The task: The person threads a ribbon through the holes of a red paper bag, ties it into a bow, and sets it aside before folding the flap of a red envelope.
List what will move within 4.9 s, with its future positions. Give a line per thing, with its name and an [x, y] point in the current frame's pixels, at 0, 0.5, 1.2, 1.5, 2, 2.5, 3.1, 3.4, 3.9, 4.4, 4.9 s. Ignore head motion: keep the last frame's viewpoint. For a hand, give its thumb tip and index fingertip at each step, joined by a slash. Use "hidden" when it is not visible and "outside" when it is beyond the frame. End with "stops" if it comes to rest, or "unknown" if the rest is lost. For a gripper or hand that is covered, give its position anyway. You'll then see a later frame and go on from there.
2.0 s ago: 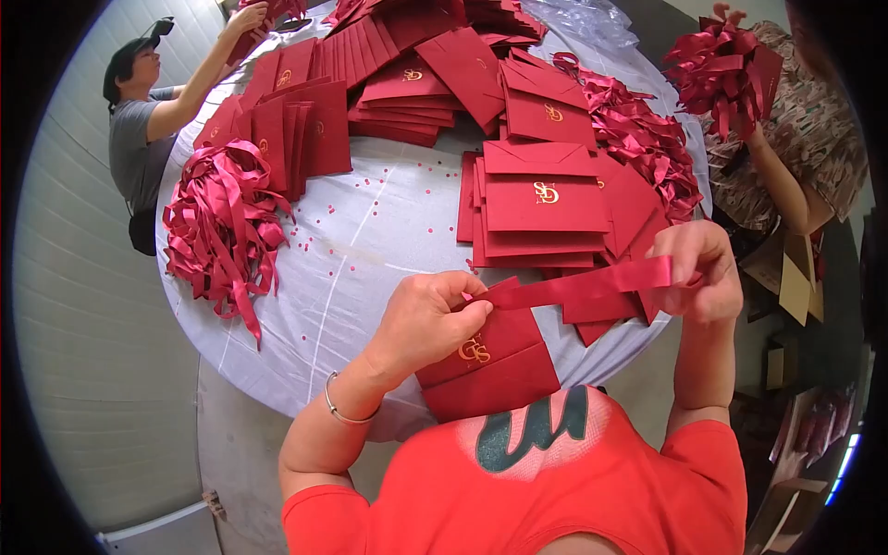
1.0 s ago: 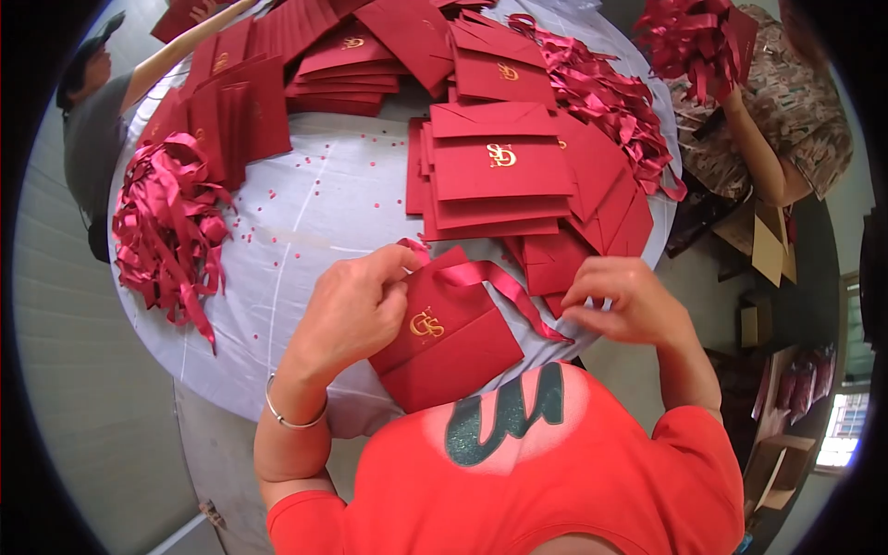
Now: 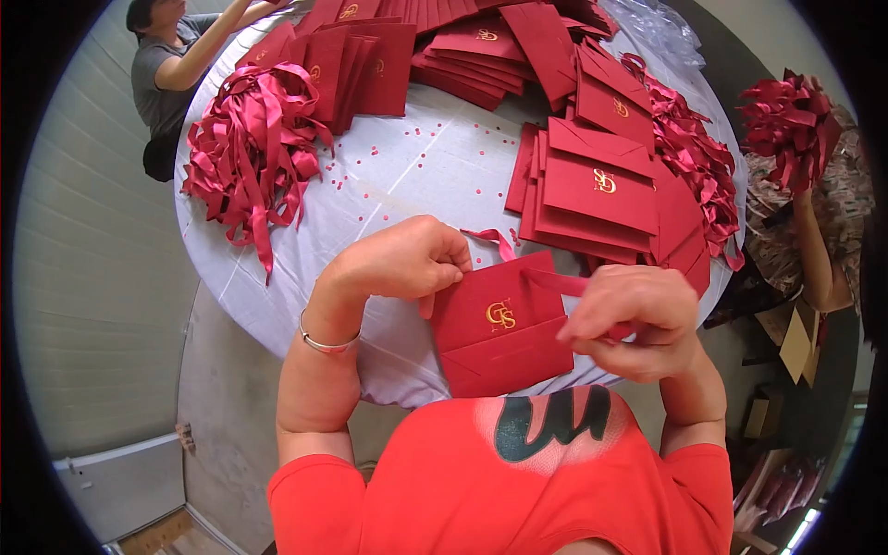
red paper bag with gold logo: [502, 327] [499, 335] [492, 337] [487, 340] [485, 343] [479, 352] [483, 354] [485, 355] [507, 341] [519, 338] [525, 345]
pink satin ribbon: [566, 284] [496, 249] [483, 243] [473, 241] [475, 240] [477, 237] [489, 237] [490, 238] [534, 332] [523, 365] [529, 376]
left hand: [454, 277]/[464, 281] [440, 288]/[488, 281] [448, 282]/[457, 287] [452, 294]/[457, 302] [456, 289]/[465, 298] [453, 291]/[466, 301] [445, 291]/[459, 295] [441, 290]/[454, 295] [452, 300]/[467, 289] [450, 322]/[450, 305] [454, 326]/[454, 313]
right hand: [575, 344]/[580, 332] [511, 304]/[509, 291] [495, 305]/[492, 296] [495, 304]/[487, 295] [489, 301]/[489, 297] [470, 301]/[472, 292] [462, 295]/[467, 291] [461, 298]/[466, 291] [475, 275]/[468, 268] [464, 306]/[441, 286] [476, 319]/[447, 297]

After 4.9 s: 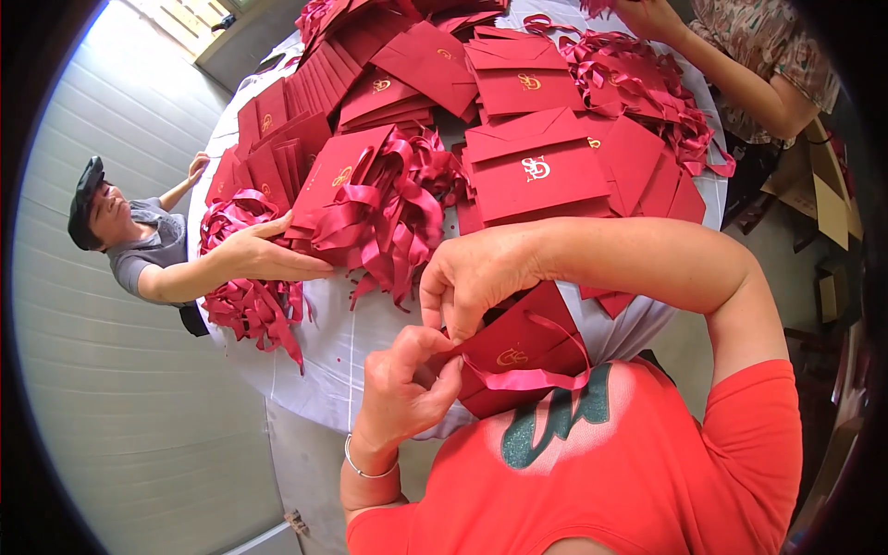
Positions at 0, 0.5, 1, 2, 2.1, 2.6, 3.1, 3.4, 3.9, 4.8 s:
red paper bag with gold logo: [519, 352] [518, 351] [501, 369] [434, 388] [426, 381] [456, 382] [467, 376] [468, 376] [469, 376] [476, 368]
pink satin ribbon: [534, 379] [514, 369] [509, 325] [461, 294] [460, 293] [481, 298] [500, 297] [507, 303] stops
left hand: [451, 358]/[441, 350] [453, 371]/[446, 349] [422, 368]/[437, 356] [384, 333]/[389, 310] [386, 328]/[392, 312] [417, 340]/[417, 328] [435, 333]/[446, 314] [440, 330]/[450, 313] [439, 331]/[448, 316] [465, 370]/[468, 356]
right hand: [461, 348]/[435, 336] [459, 242]/[466, 230] [466, 299]/[475, 313] [455, 256]/[432, 263] [454, 262]/[438, 258] [465, 271]/[453, 244] [493, 267]/[484, 260] [504, 264]/[495, 255] [528, 276]/[518, 268] [512, 282]/[522, 268]

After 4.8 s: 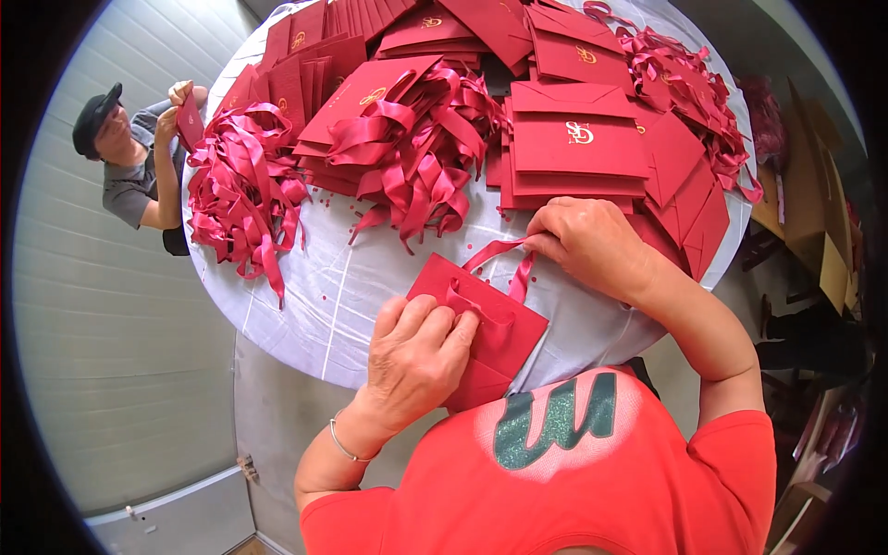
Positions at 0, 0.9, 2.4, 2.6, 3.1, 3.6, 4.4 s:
red paper bag with gold logo: [475, 330] [479, 332] [512, 330] [512, 330] [512, 330] [512, 330] [519, 330]
pink satin ribbon: [518, 275] [520, 265] [562, 224] stops
stack of red bags with ribbon handles: [395, 136] [395, 136] [384, 136] [385, 133] [383, 140] [380, 91] outside
left hand: [462, 330]/[470, 315] [481, 338]/[469, 311] [341, 179]/[330, 174] [315, 167]/[331, 162] [316, 144]/[345, 136] [285, 60]/[328, 45] [496, 305]/[498, 274]
right hand: [529, 247]/[541, 235] [538, 213]/[547, 215] [410, 61]/[445, 84] [394, 94]/[440, 105] [427, 148]/[447, 139] [457, 95]/[418, 87] [669, 166]/[666, 154]

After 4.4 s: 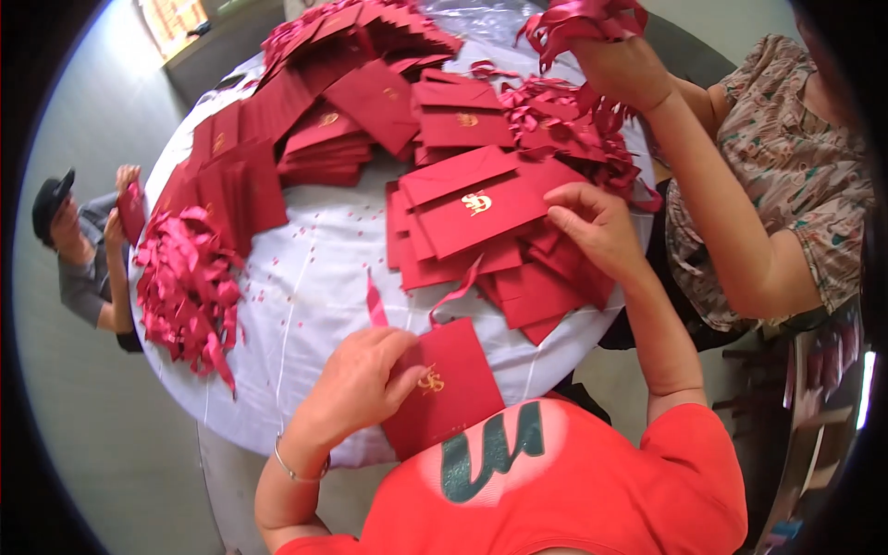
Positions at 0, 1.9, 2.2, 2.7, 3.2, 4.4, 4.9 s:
red paper bag with gold logo: [441, 388] [435, 383] [436, 382] [439, 380] [415, 392] [424, 381] [431, 384]
pink satin ribbon: hidden hidden [640, 203] [611, 193] [408, 332] [483, 344] [460, 346]
left hand: [414, 372]/[411, 345] [417, 346]/[409, 340] [417, 347]/[408, 340] [418, 344]/[411, 335] [397, 310]/[425, 319] [411, 331]/[410, 323] [433, 339]/[430, 332]
right hand: [554, 211]/[550, 200] [622, 240]/[621, 237] [635, 221]/[638, 209] [623, 186]/[622, 190] [443, 370]/[444, 367] [502, 306]/[493, 296] [472, 352]/[466, 341]

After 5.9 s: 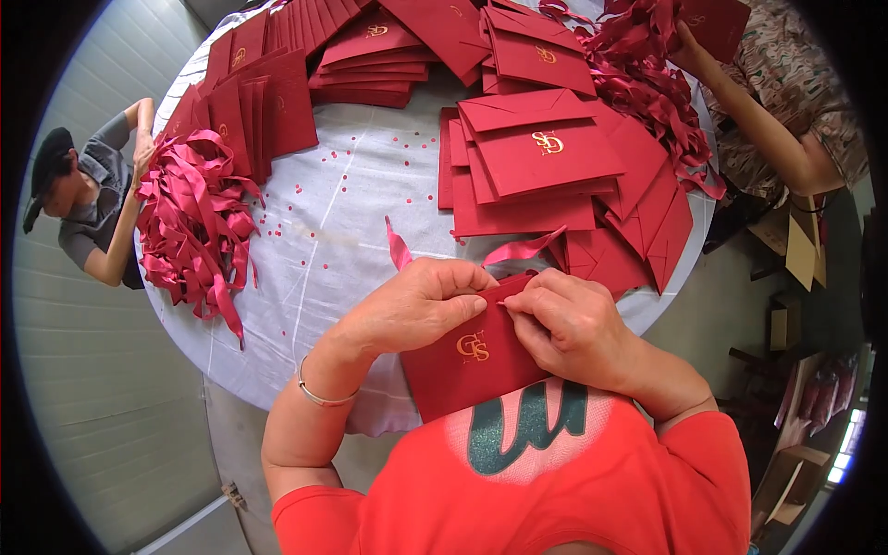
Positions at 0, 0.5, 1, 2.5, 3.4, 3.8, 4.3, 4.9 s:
red paper bag with gold logo: [476, 351] [462, 363] [474, 361] [475, 374] [475, 368] [471, 370] stops
pink satin ribbon: [505, 302] [494, 283] [483, 264] [537, 343] [534, 333] [524, 310] stops
left hand: [481, 303]/[497, 296] [474, 297]/[482, 292] [475, 299]/[481, 290] [464, 323]/[457, 314] [474, 319]/[470, 307] [471, 318]/[467, 306] stops
right hand: [519, 312]/[517, 304] [495, 317]/[502, 310] [487, 301]/[493, 293] [518, 273]/[514, 266] [460, 266]/[468, 252] [443, 215]/[460, 214] [487, 275]/[499, 257] [544, 324]/[538, 311]

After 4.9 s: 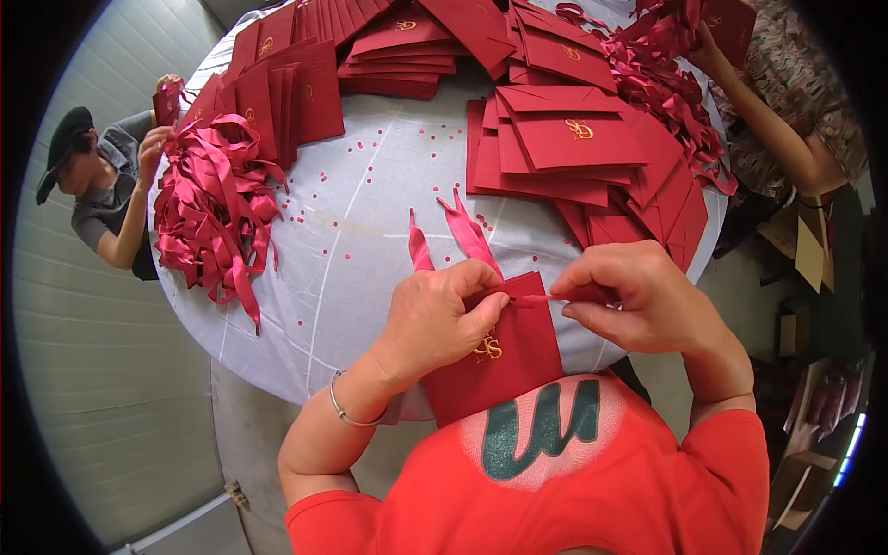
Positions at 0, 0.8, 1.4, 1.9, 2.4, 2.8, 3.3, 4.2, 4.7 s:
pink satin ribbon: [548, 298] [556, 307] [522, 246] [503, 244] [461, 251] [430, 238] [503, 270] [487, 242] [484, 241]
left hand: [495, 299]/[489, 288] [503, 293]/[492, 290] [499, 293]/[493, 282] [483, 275]/[488, 242] [468, 253]/[485, 244] [482, 269]/[488, 269] [437, 270]/[443, 253] [429, 302]/[452, 285] [456, 304]/[459, 302]
right hand: [572, 307]/[566, 292] [570, 319]/[574, 329] [552, 226]/[533, 227] [518, 232]/[515, 235] [492, 212]/[488, 203] [437, 259]/[441, 255] [512, 273]/[491, 253] [510, 279]/[495, 270] [509, 289]/[500, 275]

